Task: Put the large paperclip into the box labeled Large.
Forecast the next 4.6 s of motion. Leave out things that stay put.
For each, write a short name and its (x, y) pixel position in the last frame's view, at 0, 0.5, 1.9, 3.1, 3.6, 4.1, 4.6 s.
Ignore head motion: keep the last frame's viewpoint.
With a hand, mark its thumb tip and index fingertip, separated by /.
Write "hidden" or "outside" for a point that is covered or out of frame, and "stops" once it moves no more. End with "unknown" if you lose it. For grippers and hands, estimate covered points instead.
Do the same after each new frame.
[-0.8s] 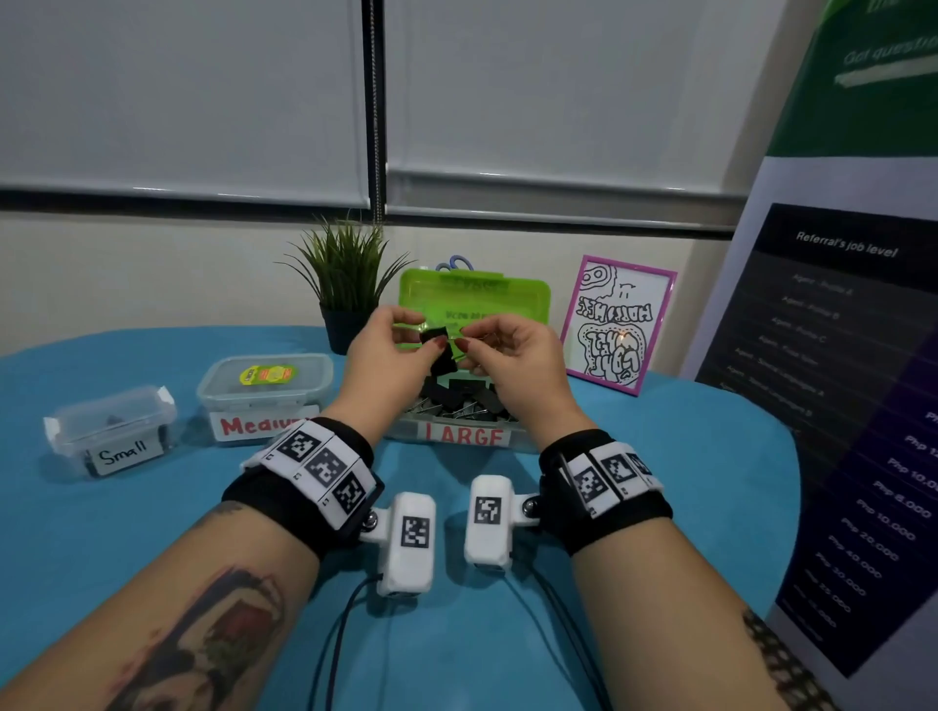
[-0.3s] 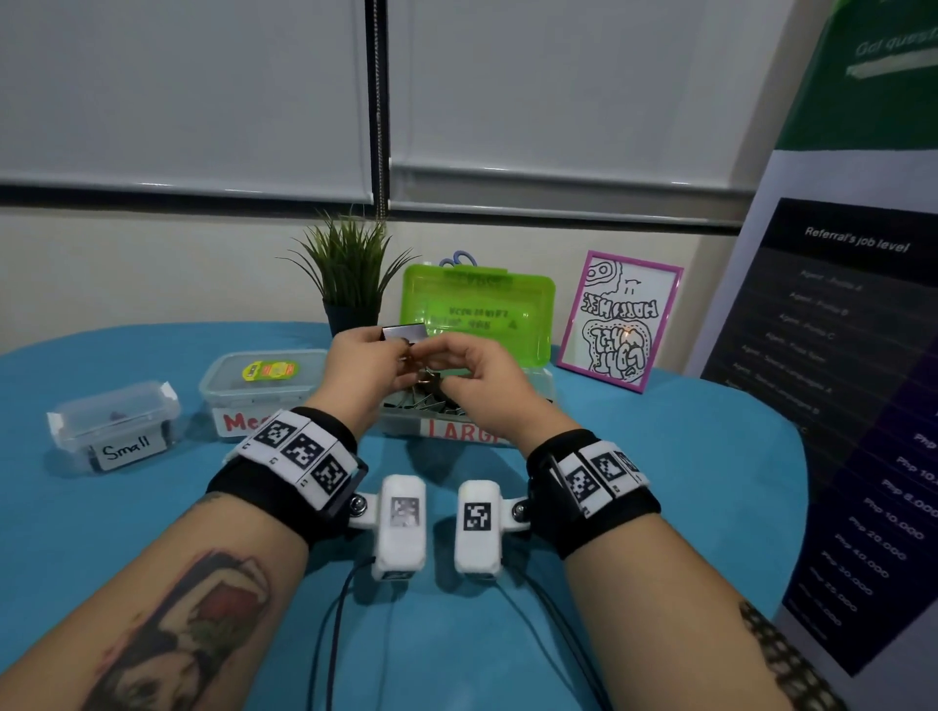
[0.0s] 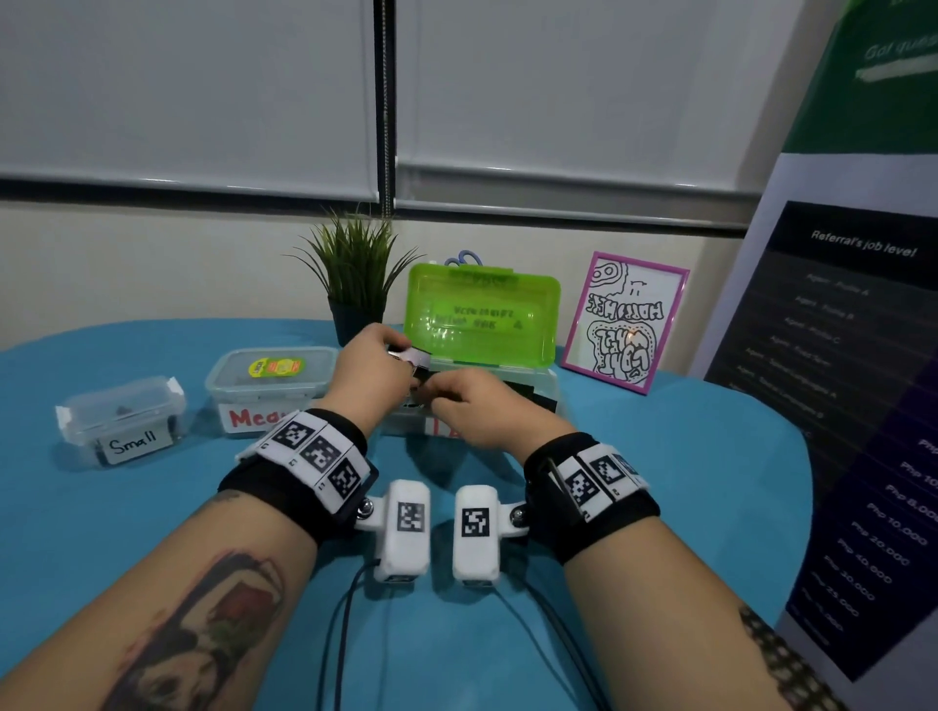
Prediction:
large black binder clip: (416, 364) (427, 381) (420, 380) hidden hidden hidden hidden
green hinged lid of the Large box: (482, 315) (482, 315) (482, 315) (492, 372) (474, 377) (472, 382) (467, 383)
left hand: (405, 364)/(408, 341) (400, 377)/(423, 368) (479, 428)/(500, 410) (498, 300)/(475, 326) (473, 393)/(471, 360) (451, 422)/(470, 357) (442, 419)/(459, 361)
right hand: (436, 400)/(418, 405) (461, 399)/(432, 408) (553, 350)/(531, 358) (568, 343)/(556, 340) (478, 383)/(487, 354) (499, 434)/(490, 351) (469, 404)/(481, 357)

